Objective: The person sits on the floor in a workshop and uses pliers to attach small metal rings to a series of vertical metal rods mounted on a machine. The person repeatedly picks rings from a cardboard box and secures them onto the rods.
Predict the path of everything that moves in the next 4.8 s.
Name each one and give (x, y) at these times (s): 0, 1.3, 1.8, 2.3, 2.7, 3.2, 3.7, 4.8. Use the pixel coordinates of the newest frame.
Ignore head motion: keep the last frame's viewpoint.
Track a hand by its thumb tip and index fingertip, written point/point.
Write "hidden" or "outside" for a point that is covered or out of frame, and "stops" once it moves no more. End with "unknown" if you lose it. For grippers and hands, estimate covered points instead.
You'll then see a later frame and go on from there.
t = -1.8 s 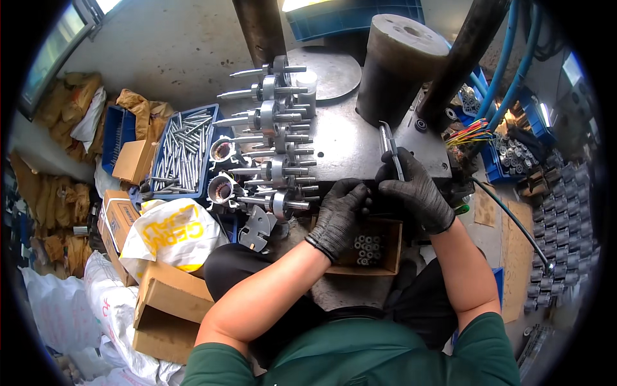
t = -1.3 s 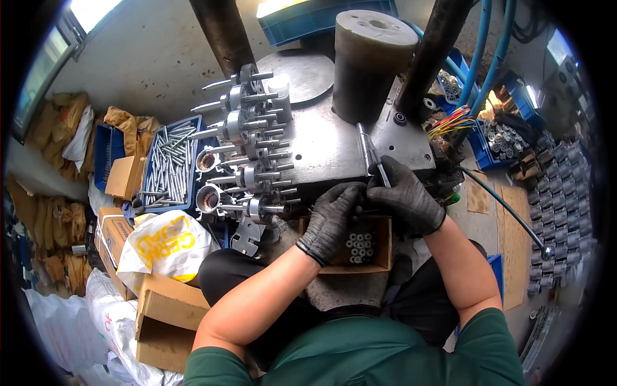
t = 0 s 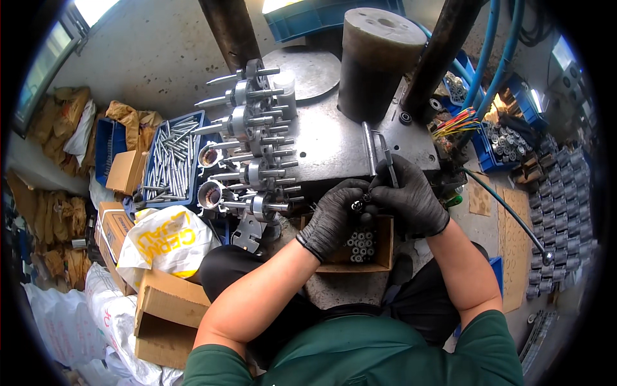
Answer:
bent-tip metal snap ring pliers: (390, 167) (388, 168) (370, 180) (369, 180) (339, 157) (312, 146) (304, 150) (378, 168)
left hand: (363, 191)/(369, 186) (368, 188)/(367, 191) (335, 171)/(336, 169) (334, 170)/(335, 169) (354, 197)/(356, 191) (360, 218)/(362, 201) (353, 214)/(354, 198) (359, 192)/(358, 187)
right hand: (376, 193)/(377, 177) (378, 190)/(373, 171) (398, 190)/(375, 164) (395, 190)/(372, 165) (343, 180)/(334, 144) (312, 168)/(306, 134) (298, 170)/(297, 136) (370, 194)/(370, 175)

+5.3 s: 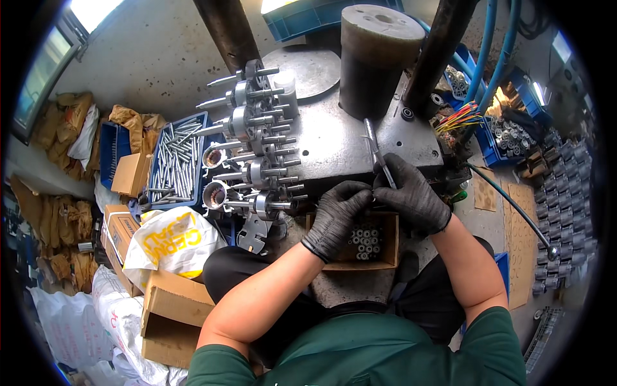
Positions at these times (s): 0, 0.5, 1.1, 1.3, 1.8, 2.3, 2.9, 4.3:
bent-tip metal snap ring pliers: (385, 168) (387, 167) (389, 160) (382, 173) (372, 183) (369, 176) (320, 155) (314, 160)
left hand: (369, 194)/(370, 188) (361, 189)/(369, 186) (356, 179)/(356, 177) (339, 172)/(338, 173) (338, 174)/(337, 175) (334, 169)/(336, 171) (361, 210)/(363, 204) (360, 219)/(364, 203)
right hand: (377, 194)/(375, 172) (380, 194)/(377, 173) (383, 188)/(383, 152) (400, 191)/(386, 156) (398, 194)/(375, 171) (395, 190)/(374, 164) (321, 175)/(315, 147) (304, 169)/(298, 157)

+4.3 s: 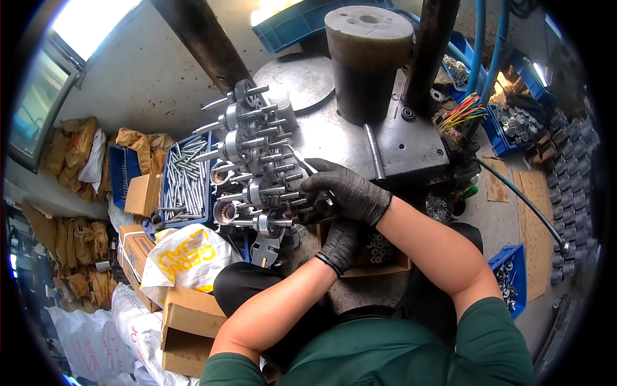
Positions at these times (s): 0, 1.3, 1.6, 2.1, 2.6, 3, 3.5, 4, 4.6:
bent-tip metal snap ring pliers: (313, 173) (377, 198) (376, 198) (336, 176) (320, 167) (320, 166) (317, 172) (329, 166) (384, 177)
left hand: (368, 225)/(371, 209) (342, 195)/(342, 193) (342, 194)/(342, 191) (373, 221)/(375, 211) (370, 215)/(375, 212) (367, 220)/(372, 213) (369, 229)/(375, 213) (362, 207)/(367, 198) (367, 200)/(368, 194)
right hand: (304, 184)/(298, 171) (404, 204)/(375, 186) (402, 203)/(375, 186) (338, 187)/(336, 172) (320, 179)/(319, 166) (319, 176)/(316, 167) (314, 181)/(318, 172) (323, 190)/(326, 156) (376, 204)/(376, 187)

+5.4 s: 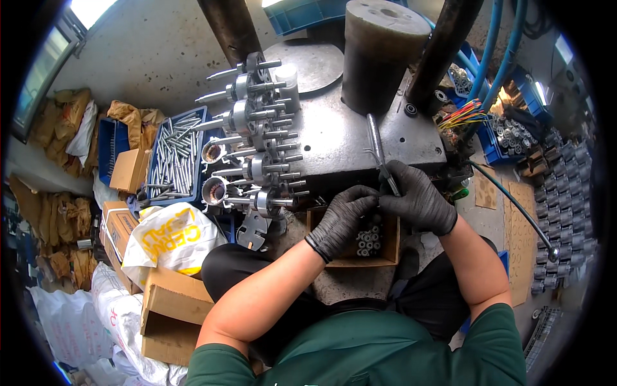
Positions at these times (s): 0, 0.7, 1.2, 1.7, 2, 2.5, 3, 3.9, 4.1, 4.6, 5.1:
bent-tip metal snap ring pliers: (388, 177) (389, 180) (400, 177) (405, 174) (398, 174) (395, 164) (383, 178) (376, 139) (343, 114) (312, 91) (310, 91)
bunch of small dark metal rings: hidden hidden (371, 216) (369, 209) (372, 214) (352, 195) (342, 190) hidden hidden hidden hidden
left hand: (374, 196)/(379, 196) (379, 196)/(380, 195) (378, 192)/(380, 190) (371, 189)/(379, 189) (382, 193)/(387, 193) (358, 172)/(360, 175) (345, 170)/(346, 170) (350, 178)/(351, 170) (359, 185)/(360, 179) (361, 192)/(361, 185) (359, 193)/(359, 187)
right hand: (381, 201)/(380, 181) (386, 202)/(386, 183) (392, 199)/(391, 183) (395, 198)/(391, 181) (389, 192)/(390, 178) (400, 193)/(395, 148) (409, 187)/(388, 165) (382, 164)/(372, 126) (344, 138)/(336, 108) (313, 114)/(306, 87) (312, 114)/(305, 87)

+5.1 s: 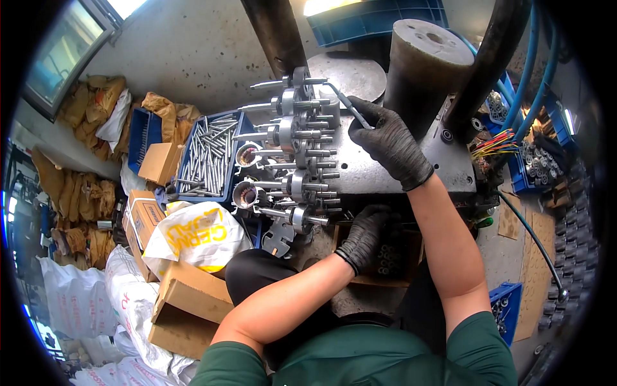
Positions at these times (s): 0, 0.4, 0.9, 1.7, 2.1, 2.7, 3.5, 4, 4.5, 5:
bent-tip metal snap ring pliers: (353, 110) (353, 113) (365, 116) (419, 190) (416, 195) (430, 185) (412, 212) (430, 199) (424, 193) (411, 200)
left hand: (390, 214)/(390, 208) (388, 213)/(398, 206) (388, 206)/(398, 201) (393, 203)/(398, 198) (403, 214)/(403, 209) (397, 206)/(400, 202) (405, 214)/(405, 210) (401, 213)/(409, 209) (408, 215)/(407, 211) (382, 196)/(381, 193)
right hand: (354, 134)/(348, 105) (348, 134)/(347, 103) (354, 139)/(351, 126) (410, 210)/(411, 192) (412, 215)/(411, 196) (409, 207)/(414, 189) (413, 226)/(412, 210) (416, 218)/(416, 204) (413, 218)/(414, 201) (430, 216)/(417, 185)

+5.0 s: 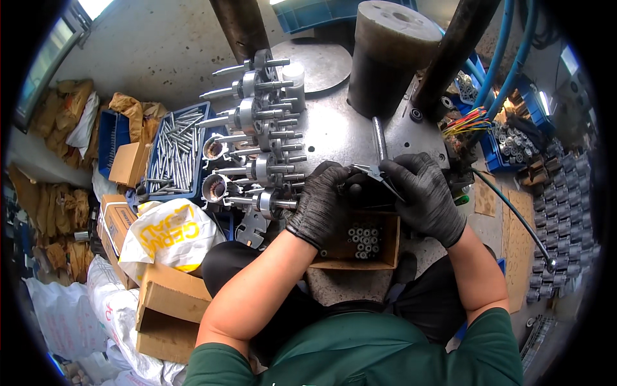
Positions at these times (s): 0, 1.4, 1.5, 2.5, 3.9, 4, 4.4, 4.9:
bent-tip metal snap ring pliers: (383, 179) (327, 117) (322, 116) (314, 113) (392, 190) (393, 190) (389, 193) (400, 181)
left hand: (352, 176)/(351, 174) (373, 208)/(376, 201) (373, 207)/(377, 201) (370, 200)/(375, 198) (383, 198)/(383, 194) stops
right hand: (404, 194)/(388, 163) (329, 140)/(322, 109) (325, 139)/(315, 106) (310, 138)/(309, 118) (393, 200)/(392, 183) (392, 201)/(392, 185) (394, 208)/(390, 187) (396, 198)/(396, 182)

